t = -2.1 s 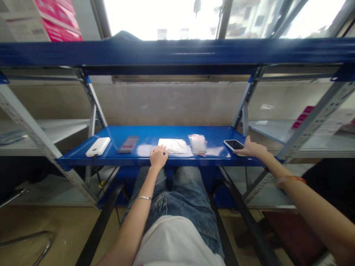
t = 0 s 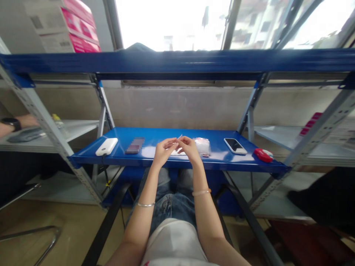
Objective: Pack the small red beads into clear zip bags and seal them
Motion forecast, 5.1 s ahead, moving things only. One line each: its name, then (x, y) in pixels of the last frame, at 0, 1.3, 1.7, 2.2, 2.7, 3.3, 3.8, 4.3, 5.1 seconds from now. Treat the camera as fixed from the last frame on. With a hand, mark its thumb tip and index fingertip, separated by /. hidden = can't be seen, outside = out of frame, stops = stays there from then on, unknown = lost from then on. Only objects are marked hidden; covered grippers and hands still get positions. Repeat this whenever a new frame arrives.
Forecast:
small clear zip bag: (179, 140) (176, 144) (172, 145) (168, 144) (169, 143) (171, 144) (166, 145) (185, 143) (193, 144)
left hand: (177, 144)/(177, 140) (175, 146)/(176, 148) (171, 144)/(172, 148) (167, 144)/(166, 144) (170, 146)/(173, 141) (170, 146)/(172, 144) unknown
right hand: (176, 140)/(178, 143) (175, 143)/(175, 147) (173, 145)/(173, 148) (169, 146)/(170, 150) (170, 145)/(171, 149) (174, 140)/(172, 142) (156, 152)/(165, 140) (174, 140)/(191, 137) unknown

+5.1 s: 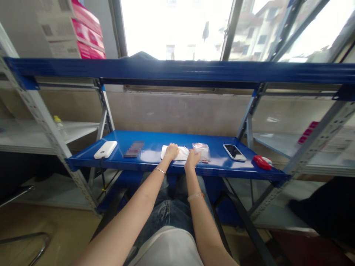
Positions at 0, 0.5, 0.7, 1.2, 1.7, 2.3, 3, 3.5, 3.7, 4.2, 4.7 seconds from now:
small clear zip bag: (192, 149) (196, 149) (195, 149) (189, 144) (175, 140) (175, 139) (174, 139) (176, 139) (177, 139) (181, 138) (179, 134)
left hand: (178, 148)/(177, 149) (178, 149)/(177, 150) (178, 149)/(177, 149) (178, 144)/(180, 149) (171, 146)/(171, 151) (170, 146)/(170, 149) (168, 146)/(166, 147) (168, 148)/(168, 148) (169, 148)/(169, 149) (172, 147)/(172, 149) (173, 145)/(174, 145)

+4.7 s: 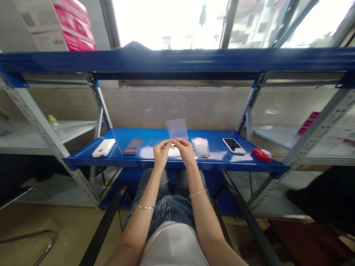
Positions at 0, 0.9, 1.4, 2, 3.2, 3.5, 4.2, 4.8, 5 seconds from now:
small clear zip bag: (177, 129) (174, 129) (170, 131) (150, 149) (152, 147) stops
small clear zip bag: hidden hidden hidden hidden hidden hidden (201, 145) (174, 142) (175, 141)
left hand: (171, 141)/(173, 140) (168, 140)/(169, 143) (165, 140)/(165, 142) (147, 150)/(148, 152) (152, 155)/(156, 151) (152, 149)/(156, 144) (181, 155)/(186, 153) (174, 144)/(172, 140) (173, 144)/(172, 141)
right hand: (173, 141)/(172, 141) (174, 140)/(175, 141) (177, 139)/(174, 140) (163, 149)/(159, 147) (156, 159)/(152, 160) (166, 153)/(160, 151) (204, 151)/(206, 146) (180, 148)/(183, 147) (181, 141)/(182, 147)

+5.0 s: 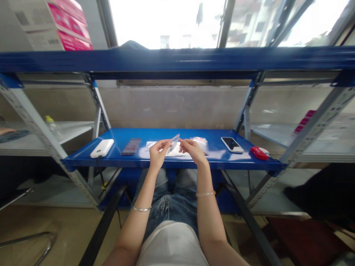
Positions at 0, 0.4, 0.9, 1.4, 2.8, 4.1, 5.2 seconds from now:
left hand: (171, 143)/(171, 141) (172, 145)/(174, 143) (172, 146)/(175, 142) (173, 145)/(175, 143) (173, 147)/(175, 142) (174, 146)/(171, 150) (168, 145)/(168, 150)
right hand: (179, 140)/(180, 147) (176, 144)/(174, 147) (177, 145)/(174, 147) (177, 145)/(174, 147) (175, 145)/(172, 148) (176, 145)/(173, 149) (168, 144)/(171, 150)

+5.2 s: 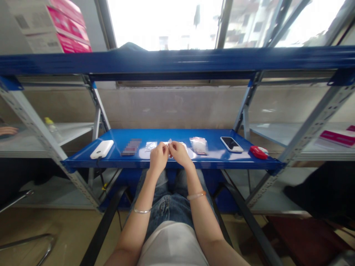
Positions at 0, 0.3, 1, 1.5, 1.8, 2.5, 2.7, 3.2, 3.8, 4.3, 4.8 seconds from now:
small clear zip bag: (169, 143) (168, 143) (166, 144) (161, 145) (165, 141) (165, 144) (165, 145) (163, 147) (177, 143) (177, 144) (183, 144)
left hand: (167, 146)/(167, 151) (166, 145)/(167, 150) (166, 148)/(170, 144) (163, 148)/(164, 139) (162, 148)/(170, 141) (162, 148)/(170, 145) (160, 149)/(166, 145) (160, 150)/(164, 148) (163, 146)/(163, 142) (172, 156)/(171, 148) (173, 156)/(172, 151)
right hand: (168, 144)/(170, 150) (169, 145)/(169, 150) (170, 146)/(170, 151) (170, 143)/(168, 151) (170, 140)/(164, 148) (169, 141)/(164, 146) (166, 142)/(163, 147) (163, 143)/(161, 148) (171, 141)/(171, 142) (172, 148)/(186, 140) (175, 145)/(188, 140)

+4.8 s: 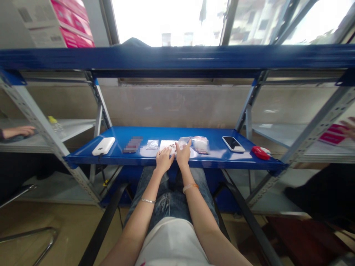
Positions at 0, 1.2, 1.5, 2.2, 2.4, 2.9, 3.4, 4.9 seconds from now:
small clear zip bag: (185, 143) (171, 137) (167, 137) (169, 136) (168, 136) (170, 135) (169, 144) (171, 143)
left hand: (174, 154)/(173, 149) (167, 144)/(168, 144) (163, 142)/(164, 143) (164, 144)/(163, 144) (163, 143)/(163, 145) (166, 144)/(166, 145) (166, 145)/(166, 145) (168, 144)/(169, 143)
right hand: (177, 143)/(190, 139) (176, 141)/(174, 142) (172, 146)/(171, 147) (173, 146)/(173, 148) (172, 145)/(172, 148) (173, 145)/(172, 147) (171, 145)/(169, 146) (169, 145)/(169, 146)

